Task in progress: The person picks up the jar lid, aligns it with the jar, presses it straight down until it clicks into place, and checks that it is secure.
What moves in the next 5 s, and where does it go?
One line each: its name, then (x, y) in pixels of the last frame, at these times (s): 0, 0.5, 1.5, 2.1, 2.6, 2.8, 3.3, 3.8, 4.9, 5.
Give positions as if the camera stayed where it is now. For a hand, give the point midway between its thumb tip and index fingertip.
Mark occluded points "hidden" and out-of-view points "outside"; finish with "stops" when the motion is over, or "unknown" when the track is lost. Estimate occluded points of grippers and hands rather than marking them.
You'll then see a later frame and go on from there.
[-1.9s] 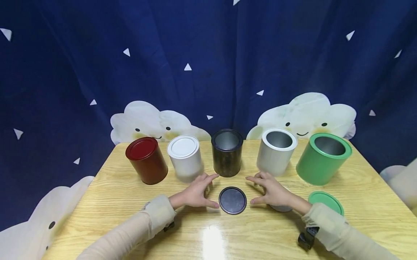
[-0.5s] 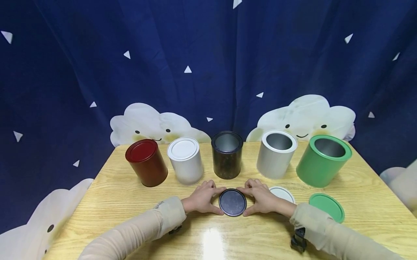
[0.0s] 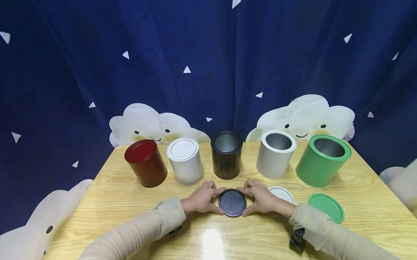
black round lid: (233, 202) (233, 200) (234, 195) (233, 186) (233, 176) (233, 172) (233, 166) (232, 153) (227, 137) (228, 137)
left hand: (227, 201) (228, 198) (227, 192) (225, 184) (223, 175) (223, 171) (225, 166) (225, 154) (221, 138) (221, 138)
right hand: (240, 202) (241, 199) (243, 193) (243, 185) (244, 177) (245, 173) (244, 166) (242, 154) (238, 137) (237, 137)

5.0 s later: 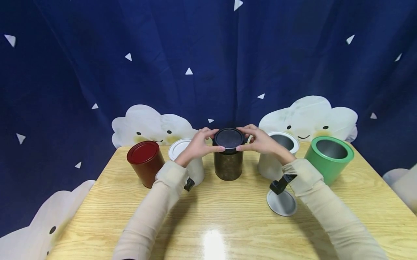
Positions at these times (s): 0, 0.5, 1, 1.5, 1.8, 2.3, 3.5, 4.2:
left hand: (223, 139) (223, 142) (223, 144) (223, 143) (223, 143) (223, 144) (226, 148) (233, 160)
right hand: (239, 139) (238, 141) (239, 143) (238, 142) (238, 142) (238, 143) (246, 147) (261, 157)

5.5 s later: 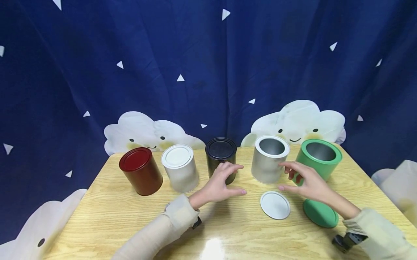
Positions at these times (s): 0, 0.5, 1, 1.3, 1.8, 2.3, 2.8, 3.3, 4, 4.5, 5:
white round lid: (275, 205) (275, 205) (275, 205) (275, 205) (275, 205) (275, 205) (275, 206) (276, 205) (276, 199) (277, 196) (278, 190)
left hand: (246, 179) (257, 186) (262, 191) (264, 195) (267, 201) (269, 205) (269, 206) (270, 203) (270, 199) (270, 194) (272, 189)
right hand: (280, 177) (285, 184) (284, 197) (283, 204) (282, 207) (281, 206) (282, 206) (283, 205) (284, 201) (285, 197) (287, 190)

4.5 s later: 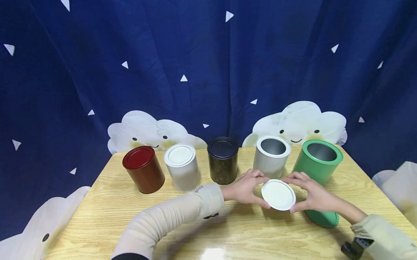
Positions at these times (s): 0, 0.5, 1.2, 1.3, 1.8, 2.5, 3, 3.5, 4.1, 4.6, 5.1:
white round lid: (278, 195) (279, 189) (280, 175) (279, 173) (279, 160) (278, 146) (276, 141) (274, 143) (273, 146) stops
left hand: (271, 193) (273, 189) (271, 174) (271, 173) (269, 160) (271, 145) (270, 140) (268, 143) stops
right hand: (286, 196) (288, 189) (288, 177) (288, 175) (287, 162) (287, 147) (285, 142) (283, 144) (282, 146) stops

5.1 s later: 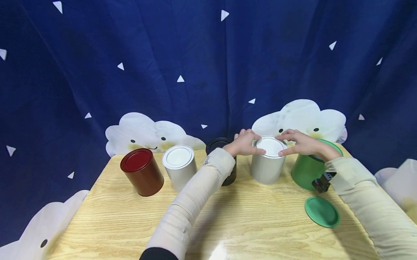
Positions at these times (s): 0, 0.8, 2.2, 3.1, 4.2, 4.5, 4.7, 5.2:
left hand: (265, 145) (264, 146) (280, 158) (300, 181) (307, 202) (305, 202) (305, 204) (311, 209)
right hand: (279, 146) (279, 146) (306, 158) (337, 181) (338, 208) (336, 211) (333, 212) (329, 212)

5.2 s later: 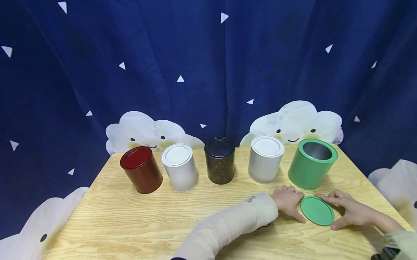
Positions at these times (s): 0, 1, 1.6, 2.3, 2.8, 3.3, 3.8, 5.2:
green round lid: (317, 210) (317, 210) (316, 211) (317, 210) (319, 205) (324, 199) (333, 188) (329, 151)
left hand: (307, 208) (310, 207) (308, 210) (309, 209) (311, 204) (317, 194) (324, 183) (318, 149)
right hand: (323, 211) (324, 210) (323, 210) (324, 210) (327, 206) (332, 198) (340, 188) (337, 151)

